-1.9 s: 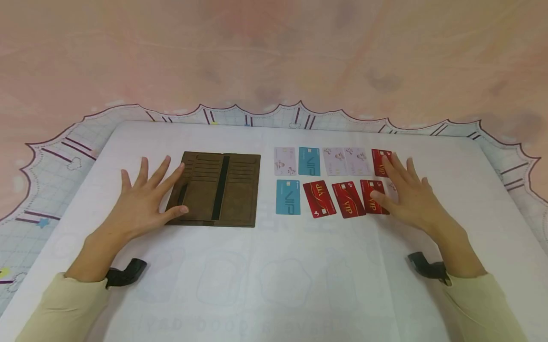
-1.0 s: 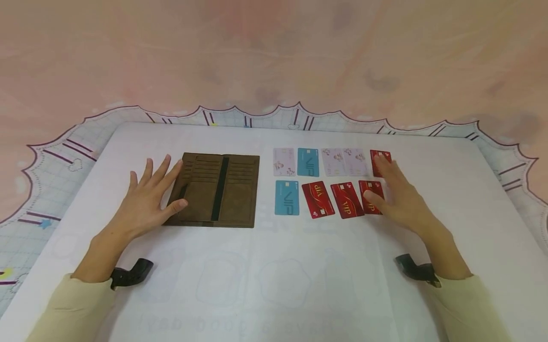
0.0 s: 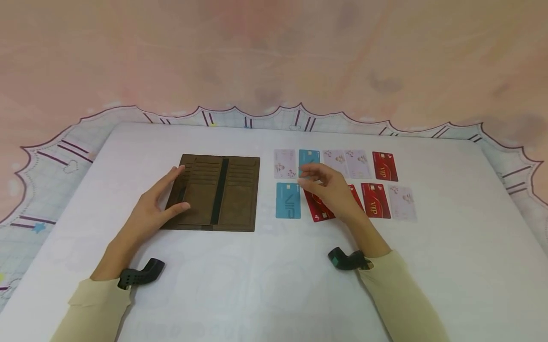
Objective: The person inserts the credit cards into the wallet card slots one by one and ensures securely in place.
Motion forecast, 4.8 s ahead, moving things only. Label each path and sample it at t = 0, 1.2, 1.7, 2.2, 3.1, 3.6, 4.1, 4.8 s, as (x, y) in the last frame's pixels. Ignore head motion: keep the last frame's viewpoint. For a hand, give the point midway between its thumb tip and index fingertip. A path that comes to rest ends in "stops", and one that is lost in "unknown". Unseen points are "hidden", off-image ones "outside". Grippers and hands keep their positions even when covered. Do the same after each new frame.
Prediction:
blue VIP card: (288, 200) (288, 200) (290, 199) (287, 190) (242, 162) (225, 157) (212, 165) (211, 169)
left hand: (182, 187) (190, 198) (190, 198) unknown
right hand: (294, 176) (282, 193) (281, 193) (279, 179) (239, 151) (223, 147) (213, 154) (210, 159)

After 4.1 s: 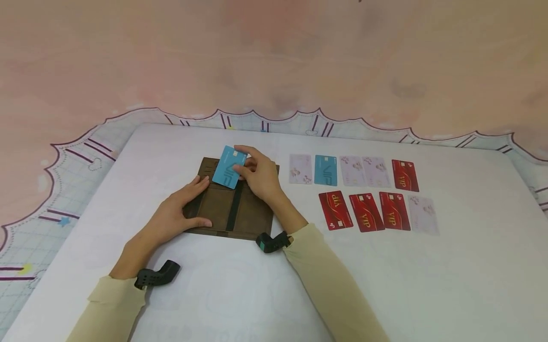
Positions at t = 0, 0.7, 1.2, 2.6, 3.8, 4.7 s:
blue VIP card: (229, 167) (227, 171) (224, 178) (219, 187) stops
right hand: (229, 156) (227, 162) (221, 171) (221, 184) (231, 183) (277, 158)

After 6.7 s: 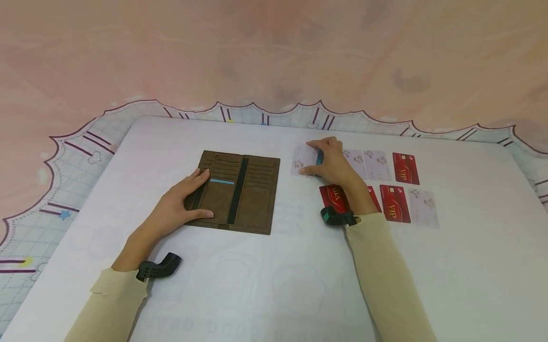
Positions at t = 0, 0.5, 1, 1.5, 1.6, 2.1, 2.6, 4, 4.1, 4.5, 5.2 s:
white floral card: (304, 161) (304, 158) (302, 152) (273, 146) (268, 146) (246, 146) (237, 152) (234, 160) (234, 160) (233, 162) (229, 164)
right hand: (298, 156) (301, 150) (302, 142) (275, 136) (270, 137) (251, 138) (241, 142) (238, 151) (238, 151) (237, 153) (232, 156)

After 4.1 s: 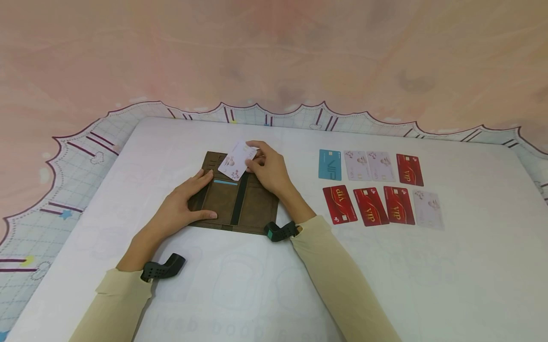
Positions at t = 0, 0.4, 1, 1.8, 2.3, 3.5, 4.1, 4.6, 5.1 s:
white floral card: (237, 161) (236, 162) (232, 165) (228, 170) (228, 172) (228, 173) stops
right hand: (241, 152) (241, 154) (235, 156) (229, 163) (228, 166) (228, 169) (228, 171) (227, 174) (227, 176)

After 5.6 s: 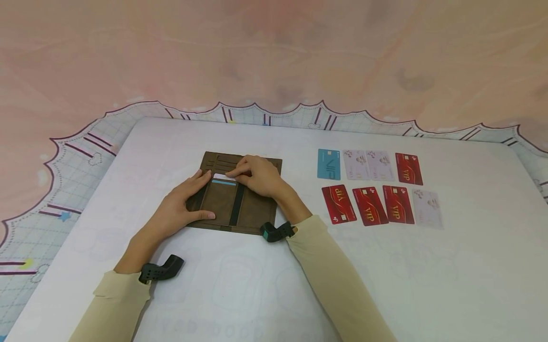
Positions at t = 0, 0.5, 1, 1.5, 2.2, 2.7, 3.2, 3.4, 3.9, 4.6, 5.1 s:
right hand: (225, 176) (228, 166) (288, 144) (318, 149) (323, 154) (322, 158) (320, 160) (321, 159) (322, 158) (324, 151) (325, 143)

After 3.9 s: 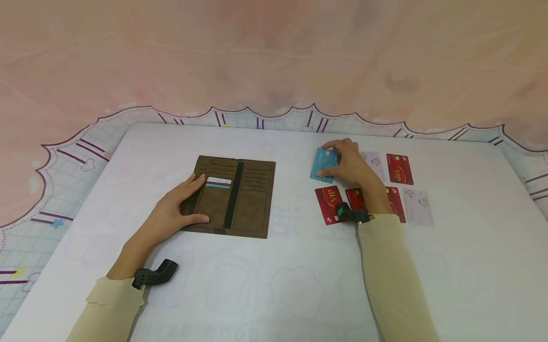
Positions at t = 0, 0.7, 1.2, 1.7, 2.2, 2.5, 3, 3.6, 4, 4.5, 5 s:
blue VIP card: (324, 165) (325, 161) (320, 156) (308, 151) (280, 146) (266, 144) (239, 151) (230, 153) (229, 156) (228, 158) (224, 163)
right hand: (315, 160) (317, 153) (317, 145) (306, 139) (280, 135) (266, 133) (241, 140) (235, 145) (233, 148) (231, 149) (227, 153)

